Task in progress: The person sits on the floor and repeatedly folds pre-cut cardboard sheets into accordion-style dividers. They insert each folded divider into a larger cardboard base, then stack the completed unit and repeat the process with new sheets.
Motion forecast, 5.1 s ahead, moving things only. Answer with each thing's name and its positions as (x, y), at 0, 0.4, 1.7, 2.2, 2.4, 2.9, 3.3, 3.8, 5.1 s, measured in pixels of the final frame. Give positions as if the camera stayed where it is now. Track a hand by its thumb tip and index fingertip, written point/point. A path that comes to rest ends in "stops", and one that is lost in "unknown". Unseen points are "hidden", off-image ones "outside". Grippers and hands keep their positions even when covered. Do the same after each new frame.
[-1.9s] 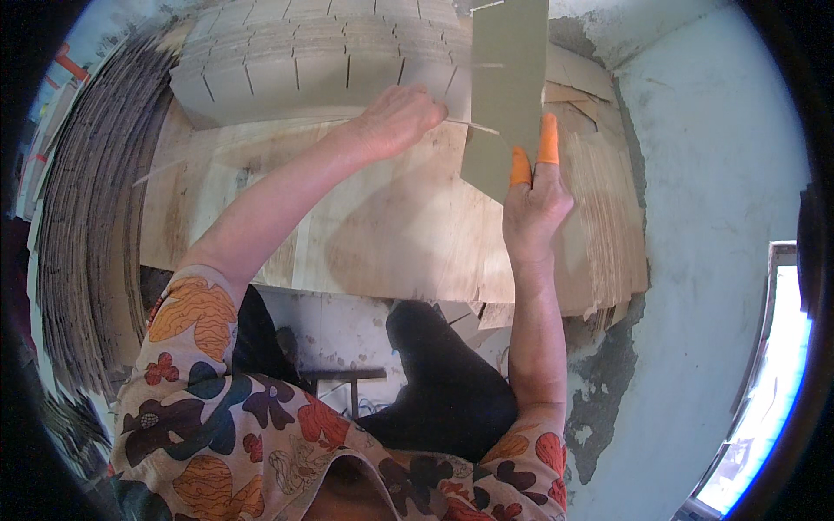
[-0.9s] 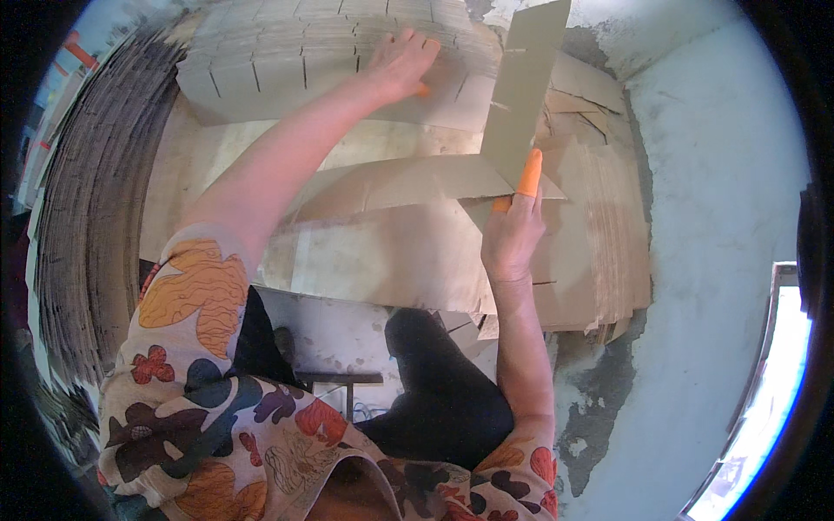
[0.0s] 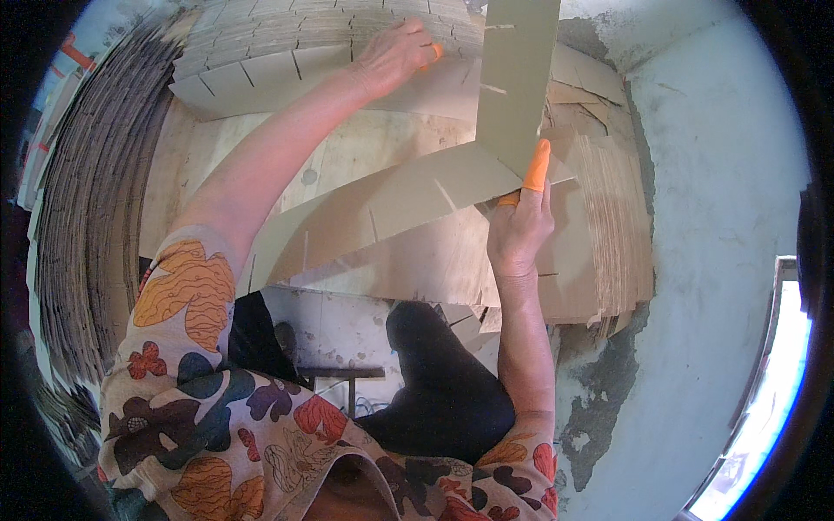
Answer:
short slotted cardboard strip: (513, 102) (504, 104) (497, 121) (501, 130) (509, 141) (509, 236) (501, 300) (492, 318) (492, 318)
long slotted cardboard strip: (378, 208) (375, 211) (378, 216) (375, 222) (375, 227) (369, 263) (358, 280) (370, 287) (342, 263)
long slotted cardboard strip: (326, 72) (331, 97) (377, 149) (376, 153) (377, 158) (359, 195) (349, 230) (290, 235) (290, 235)
long slotted cardboard strip: hidden (325, 66) (315, 70) (313, 81) (313, 81) (317, 118) (337, 147) (312, 179) (312, 179)
short slotted cardboard strip: hidden hidden hidden hidden hidden hidden (562, 213) (566, 237) (500, 210)
left hand: (423, 62)/(427, 58) (436, 91)/(437, 82) (419, 54)/(426, 49) (430, 58)/(436, 50) (436, 65)/(435, 55) (440, 103)/(431, 89) (379, 149)/(380, 113) (342, 272)/(342, 216) (352, 257)/(351, 241)
right hand: (513, 197)/(543, 142) (508, 200)/(528, 143) (495, 214)/(516, 162) (503, 214)/(518, 160) (512, 218)/(522, 160) (515, 247)/(513, 209) (515, 254)/(509, 238) (580, 255)/(598, 242) (547, 266)/(572, 226)

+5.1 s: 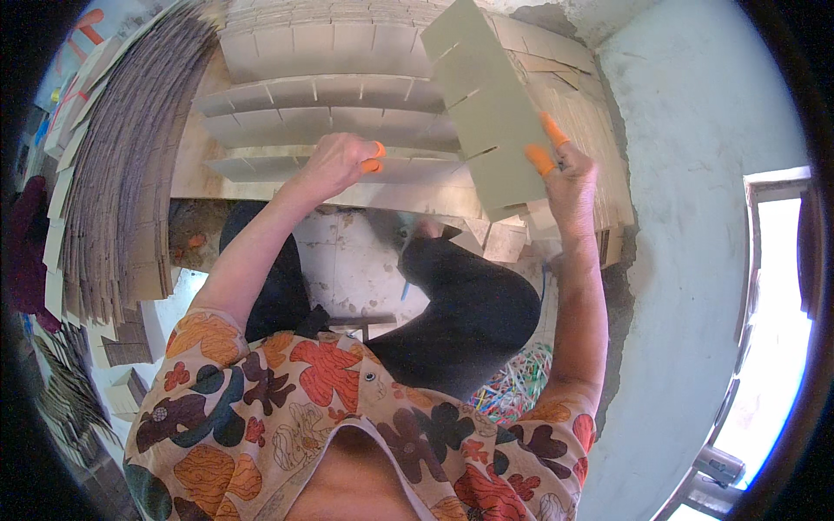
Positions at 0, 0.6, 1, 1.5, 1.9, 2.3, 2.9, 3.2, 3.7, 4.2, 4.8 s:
long slotted cardboard strip: (371, 169) (369, 165) (369, 165) (369, 165) (369, 165) (369, 165) (350, 163) (348, 163) (355, 161) (367, 165) (365, 166)
short slotted cardboard strip: (489, 107) (469, 107) (454, 117) (442, 132) stops
short slotted cardboard strip: hidden hidden hidden (543, 139) (546, 150) (525, 90) (420, 104) (407, 107) (400, 114) (390, 131) (398, 134)
left hand: (378, 169)/(377, 156) (384, 92)/(383, 77) (373, 84)/(375, 79) (383, 82)/(379, 68) (342, 124)/(335, 98) (365, 169)/(359, 144) (373, 163)/(368, 156) (374, 160)/(371, 152) (378, 159)/(376, 148) (379, 160)/(377, 148) (345, 163)/(337, 132)
right hand: (528, 150)/(541, 122) (511, 154)/(521, 122) (498, 163)/(500, 127) (494, 164)/(499, 147) (565, 195)/(589, 182) (569, 135)/(582, 105) (464, 137)/(461, 99) (454, 128)/(442, 95) (435, 136)/(433, 119) (426, 172)/(422, 159) (564, 188)/(585, 177)

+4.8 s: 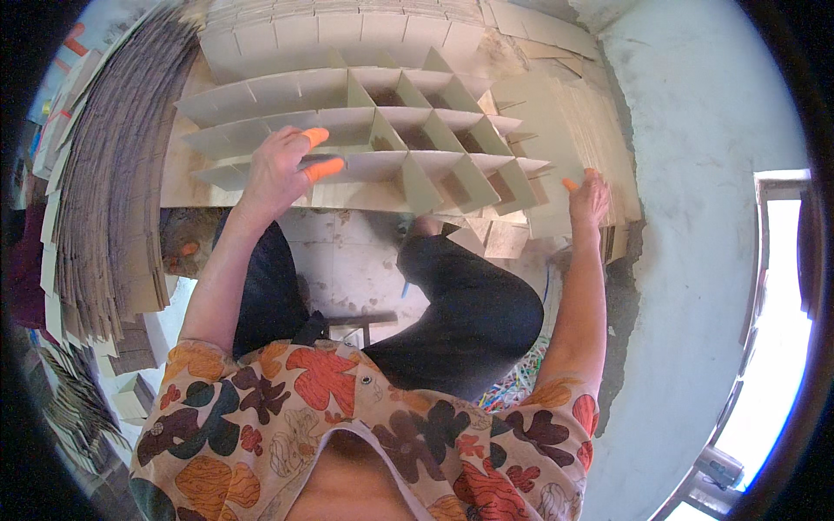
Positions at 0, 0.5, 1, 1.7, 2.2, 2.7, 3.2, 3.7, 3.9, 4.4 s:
long slotted cardboard strip: (365, 167) (365, 167) (341, 165) (345, 163) (346, 162) (347, 164) (356, 168) (356, 168) (356, 168) (315, 169)
short slotted cardboard strip: (550, 143) (516, 72) (339, 97) (331, 98) (334, 94) (326, 127) (333, 131) stops
short slotted cardboard strip: hidden hidden hidden hidden hidden (529, 135) (547, 138) (593, 93) (524, 46) (247, 109)
left hand: (333, 167)/(322, 135) (313, 167)/(306, 152) (320, 167)/(314, 160) (324, 165)/(320, 156) (326, 167)/(319, 157) (325, 162)/(319, 158) (306, 178)/(299, 145) (284, 174)/(275, 148) (272, 175)/(266, 155) (276, 170)/(270, 162)
right hand: (568, 182)/(590, 170) (562, 118)/(584, 77) (414, 126)/(402, 76) (405, 128)/(388, 77) (406, 132)/(390, 90) (372, 165)/(355, 133) (566, 172)/(585, 157) (599, 157)/(614, 155) (563, 97)/(591, 64) (335, 120)/(331, 74)

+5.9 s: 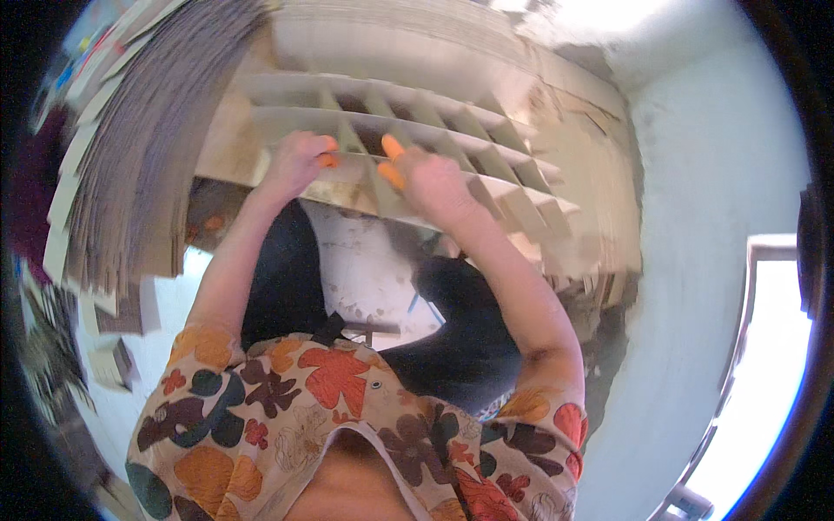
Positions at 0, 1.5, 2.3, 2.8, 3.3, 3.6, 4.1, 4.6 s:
long slotted cardboard strip: (378, 173) (339, 173) (356, 176) (387, 171) hidden hidden hidden hidden
short slotted cardboard strip: (573, 189) (325, 93) (304, 109) (302, 124) hidden hidden hidden hidden
cardboard grid divider: hidden hidden hidden hidden (390, 145) (384, 147) (239, 112) (80, 166)
left hand: (327, 160)/(328, 153) (280, 161)/(278, 147) (288, 155)/(280, 148) (285, 153)/(281, 143) (318, 154)/(321, 88) (337, 117)/(356, 80) (229, 134)/(246, 108) (99, 142)/(100, 132)
right hand: (400, 168)/(398, 145) (379, 130)/(373, 71) (330, 147)/(328, 127) (327, 178)/(326, 148) (452, 107)/(495, 84) (415, 173)/(441, 156) (457, 133)/(446, 100) (584, 200)/(588, 189)

